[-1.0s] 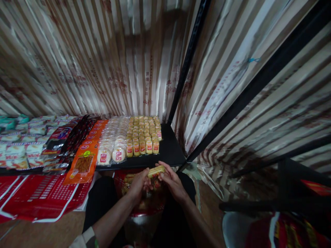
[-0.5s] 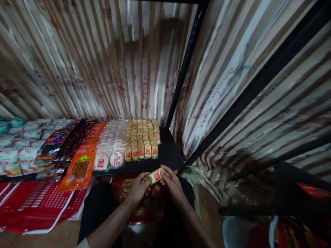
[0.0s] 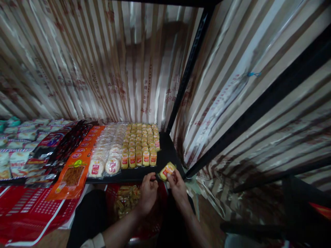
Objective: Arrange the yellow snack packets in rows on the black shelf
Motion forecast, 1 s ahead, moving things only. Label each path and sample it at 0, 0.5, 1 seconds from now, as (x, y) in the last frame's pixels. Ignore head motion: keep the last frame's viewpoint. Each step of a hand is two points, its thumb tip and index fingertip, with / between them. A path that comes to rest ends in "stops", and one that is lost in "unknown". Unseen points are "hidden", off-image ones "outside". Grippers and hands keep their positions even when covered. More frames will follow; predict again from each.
yellow snack packet: (167, 172) (160, 148) (158, 146)
left hand: (158, 180)/(156, 174) (159, 168)/(159, 161) (157, 170)/(158, 165)
right hand: (166, 172)/(168, 166) (161, 150)/(163, 146) (158, 152)/(159, 146)

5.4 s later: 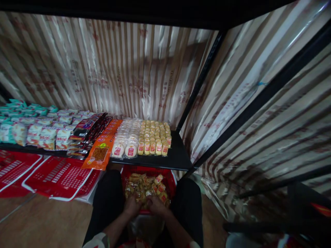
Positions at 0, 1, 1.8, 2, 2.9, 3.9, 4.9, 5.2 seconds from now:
yellow snack packet: hidden (142, 198) (152, 183) (158, 175) (178, 144) (170, 145) stops
right hand: (148, 204)/(144, 203) (147, 195)/(149, 196) unknown

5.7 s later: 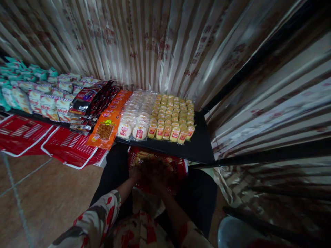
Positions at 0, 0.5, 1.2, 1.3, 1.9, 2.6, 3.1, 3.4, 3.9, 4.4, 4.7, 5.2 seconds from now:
yellow snack packet: hidden hidden (151, 164) (155, 165) (173, 166) (186, 159) (204, 143) (215, 125) (207, 108) (200, 107) (197, 108) (197, 105)
right hand: (142, 180)/(141, 178) (149, 175)/(146, 174) (161, 165)/(156, 164) (166, 164)/(159, 164) (184, 164)/(179, 160) (196, 160)/(198, 150) (204, 147)/(205, 141) (214, 127)/(216, 123) (207, 112)/(207, 108) (201, 109)/(202, 109) (198, 109)/(197, 110) (199, 111)/(201, 108)

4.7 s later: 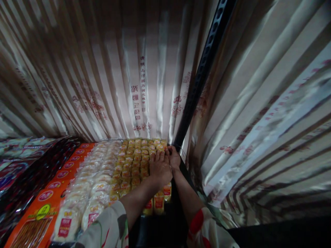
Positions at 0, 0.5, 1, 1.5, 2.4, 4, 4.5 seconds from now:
left hand: (171, 166)/(168, 155) (170, 164)/(168, 152) (179, 205)/(181, 184) (167, 247)/(175, 224) (178, 237)/(181, 212) unknown
right hand: (167, 150)/(167, 150) (168, 151)/(169, 147) (177, 168)/(176, 162) (174, 163)/(171, 163) (167, 191)/(169, 185) unknown

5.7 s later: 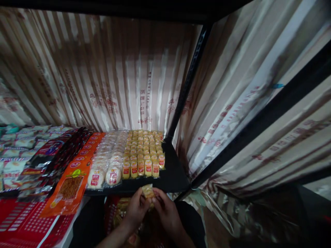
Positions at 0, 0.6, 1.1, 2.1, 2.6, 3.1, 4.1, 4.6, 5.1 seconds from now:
yellow snack packet: (148, 192) (170, 157) (170, 140) (165, 141) (165, 140) (161, 139) stops
left hand: (151, 198)/(151, 194) (164, 160)/(166, 153) (171, 149)/(171, 143) (166, 145)/(165, 142) (168, 147)/(169, 142) (168, 179)/(177, 178) unknown
right hand: (154, 198)/(151, 189) (173, 160)/(173, 156) (172, 143)/(173, 140) (165, 142)/(164, 139) (166, 143)/(167, 140) (172, 160)/(172, 157) unknown

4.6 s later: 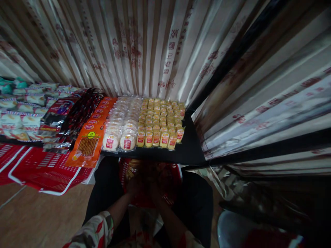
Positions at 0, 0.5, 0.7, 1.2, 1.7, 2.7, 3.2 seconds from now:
yellow snack packet: hidden hidden (161, 173) (182, 158) (199, 123) (186, 116) (185, 117)

